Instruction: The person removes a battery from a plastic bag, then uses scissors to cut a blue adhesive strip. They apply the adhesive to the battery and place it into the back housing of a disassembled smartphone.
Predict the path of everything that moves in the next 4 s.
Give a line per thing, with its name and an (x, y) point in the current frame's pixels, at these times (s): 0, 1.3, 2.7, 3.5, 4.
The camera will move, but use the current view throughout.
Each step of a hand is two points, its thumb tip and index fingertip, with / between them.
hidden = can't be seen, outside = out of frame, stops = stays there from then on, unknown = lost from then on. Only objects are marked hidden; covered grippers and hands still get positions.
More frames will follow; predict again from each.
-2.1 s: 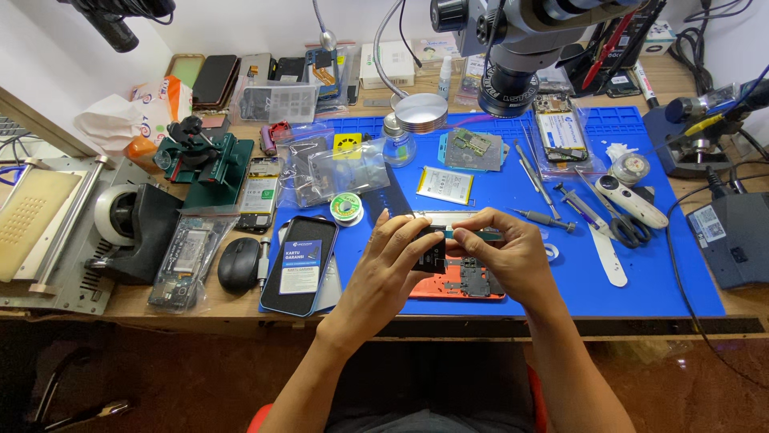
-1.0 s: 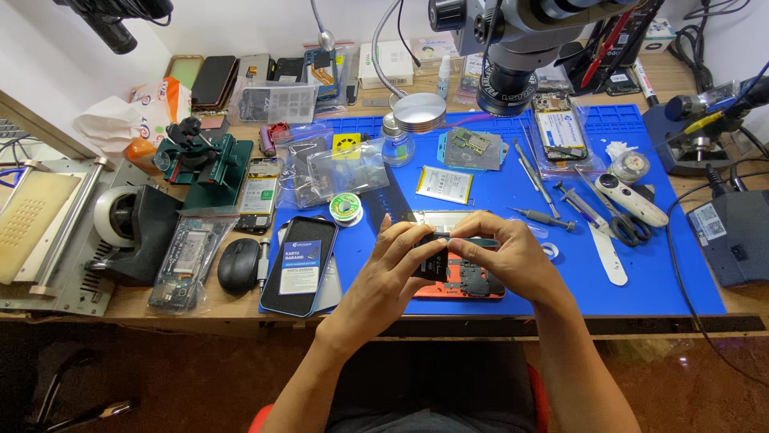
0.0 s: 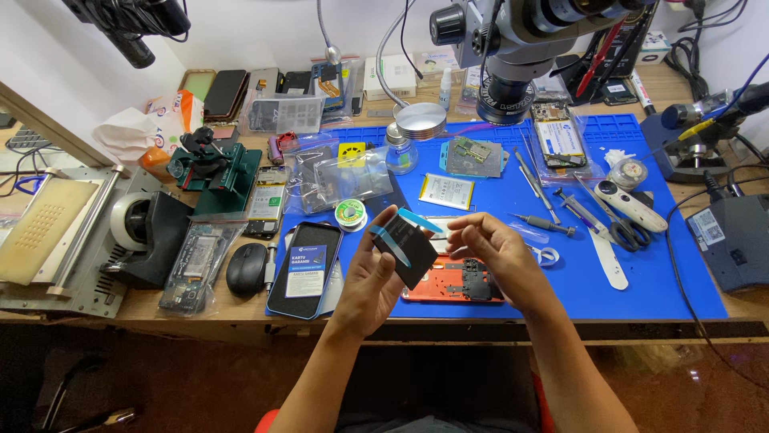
black phone battery: (405, 248) (431, 240) (412, 249) (431, 260) (433, 249)
curled white backing strip: hidden (409, 235) (482, 216) (536, 201) (536, 201)
blue adhesive liner strip: (390, 245) hidden (406, 260) (425, 269) hidden
blue adhesive liner strip: (419, 220) (423, 248) (406, 237) hidden hidden
left hand: (390, 257)/(393, 211) (400, 240)/(402, 240) (392, 239)/(390, 230) (417, 244)/(418, 232) (421, 233)/(415, 226)
right hand: (464, 228)/(448, 227) (413, 233)/(440, 201) (494, 207)/(485, 196) (431, 250)/(432, 248) (442, 248)/(441, 243)

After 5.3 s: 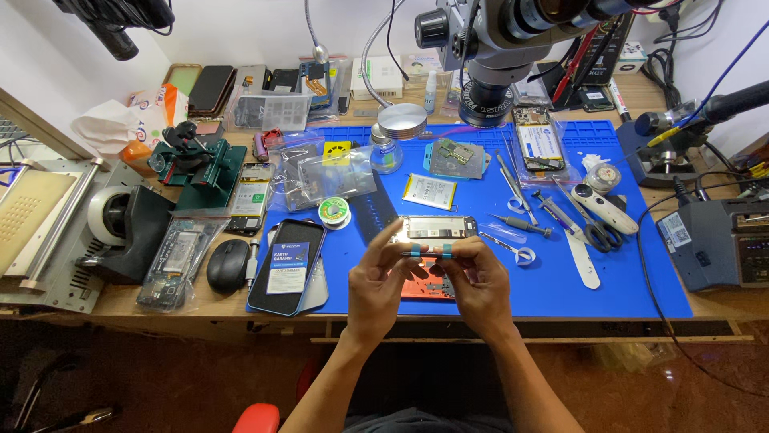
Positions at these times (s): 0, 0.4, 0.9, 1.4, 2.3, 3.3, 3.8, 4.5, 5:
black phone battery: (429, 251) (431, 248) (429, 250) (420, 244) (407, 239) (403, 233) (403, 237) stops
blue adhesive liner strip: (415, 250) (417, 245) (420, 241) hidden hidden hidden hidden hidden (400, 240)
left hand: (414, 258)/(404, 220) (414, 259)/(395, 228) (420, 268)/(422, 256) (433, 274)/(411, 220) (410, 261)/(402, 212) (410, 251)/(392, 208) (414, 256)/(398, 206) (421, 269)/(408, 214) (405, 256)/(407, 215)
right hand: (442, 259)/(441, 252) (442, 257)/(443, 256) (446, 244)/(444, 245) (444, 231)/(432, 220) (517, 197)/(501, 195) (432, 233)/(428, 233) (431, 238)/(427, 249) (418, 240)/(416, 254) (420, 229)/(416, 226)

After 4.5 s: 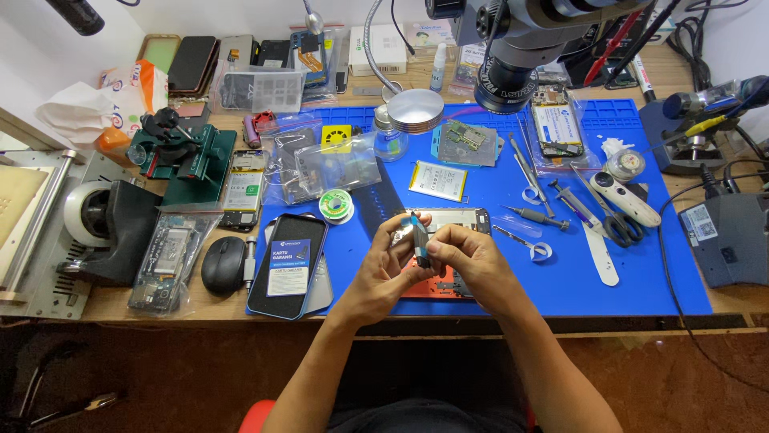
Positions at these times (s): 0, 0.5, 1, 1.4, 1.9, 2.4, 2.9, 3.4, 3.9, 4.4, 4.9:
black phone battery: (419, 242) (417, 242) (425, 244) (424, 244) (417, 250) (411, 260) (405, 260) (402, 254) (402, 251) (410, 247) (415, 241)
left hand: (435, 275)/(419, 214) (416, 260)/(417, 213) (410, 250)/(435, 228) (406, 254)/(433, 232) (395, 242)/(433, 236) (413, 242)/(428, 253) (405, 243)/(415, 254) (402, 238)/(414, 243) (396, 238)/(411, 246) (394, 238)/(414, 231) (393, 231)/(415, 214)
right hand: (431, 241)/(428, 256) (435, 233)/(430, 229) (425, 236)/(438, 191) (428, 235)/(444, 189) (425, 232)/(435, 186) (425, 238)/(418, 238) (417, 245)/(413, 248) (413, 248)/(406, 243) (414, 252)/(411, 236) (416, 245)/(417, 228) (418, 242)/(415, 223)

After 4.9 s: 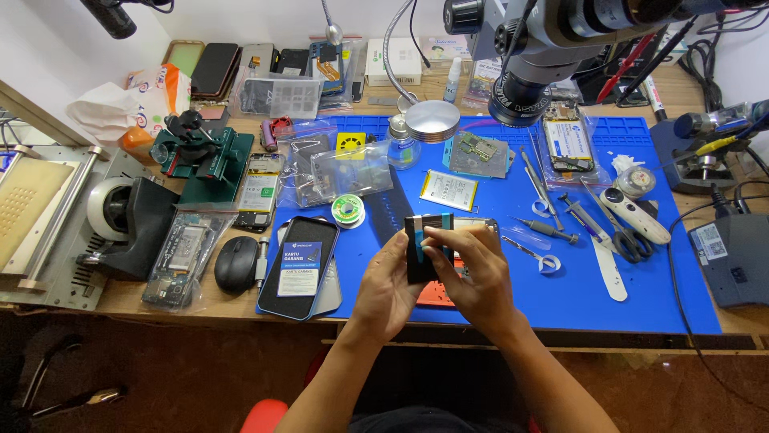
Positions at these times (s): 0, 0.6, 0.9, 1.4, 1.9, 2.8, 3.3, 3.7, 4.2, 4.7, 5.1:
black phone battery: (427, 247) (420, 238) (412, 233) (396, 225) (419, 241) (441, 266) (435, 269) (416, 259) (422, 253) (414, 249) (405, 245)
blue adhesive liner strip: (419, 245) (414, 245) (410, 253) (405, 276) (540, 202) hidden hidden hidden hidden hidden hidden
blue adhesive liner strip: (447, 223) (433, 221) (424, 217) (407, 207) hidden hidden (450, 236) (436, 255) (435, 250) (428, 248) (423, 265)
left hand: (405, 236)/(426, 220) (398, 235)/(415, 216) (394, 231)/(407, 211) (376, 226)/(397, 202) (435, 269)/(410, 213) (451, 298)/(445, 240) (429, 288)/(440, 238) (393, 246)/(437, 257) (404, 246)/(443, 244) (393, 244)/(433, 230) (381, 245)/(421, 224)
right hand: (429, 247)/(428, 228) (426, 256)/(422, 239) (418, 272)/(413, 260) (408, 306)/(396, 299) (539, 211)/(539, 198) (461, 240)/(454, 244) (460, 240)/(448, 220) (459, 246)/(443, 247) (446, 252)/(438, 252) (440, 257)/(433, 260) (428, 272)/(424, 274)

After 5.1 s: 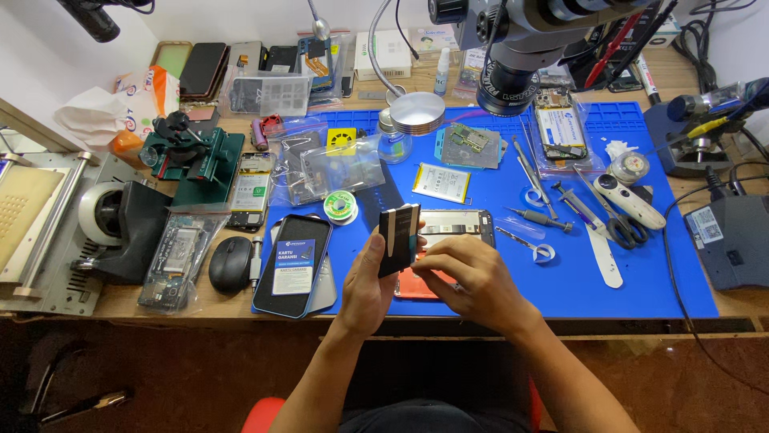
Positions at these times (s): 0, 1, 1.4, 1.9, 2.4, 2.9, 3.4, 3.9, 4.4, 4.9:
black phone battery: (398, 239) (375, 225) (387, 227) (396, 226) (448, 226) (455, 226) stops
blue adhesive liner strip: (416, 259) (493, 220) hidden hidden hidden hidden hidden hidden hidden hidden
black phone flex cable: (449, 229) (449, 229) (448, 230) (493, 213) (518, 215) (519, 213) (519, 212) (518, 213) (516, 214) (513, 217)
left hand: (373, 240)/(413, 218) (354, 229)/(384, 202) (398, 244)/(370, 192) (407, 253)/(394, 211) (450, 248)/(451, 221) (458, 248)/(458, 222) (464, 249)/(463, 224) stops
right hand: (421, 265)/(417, 268) (495, 220)/(494, 217) (459, 239)/(455, 216) (478, 223)/(478, 210) (500, 223)/(506, 211) (498, 222)/(504, 211) stops

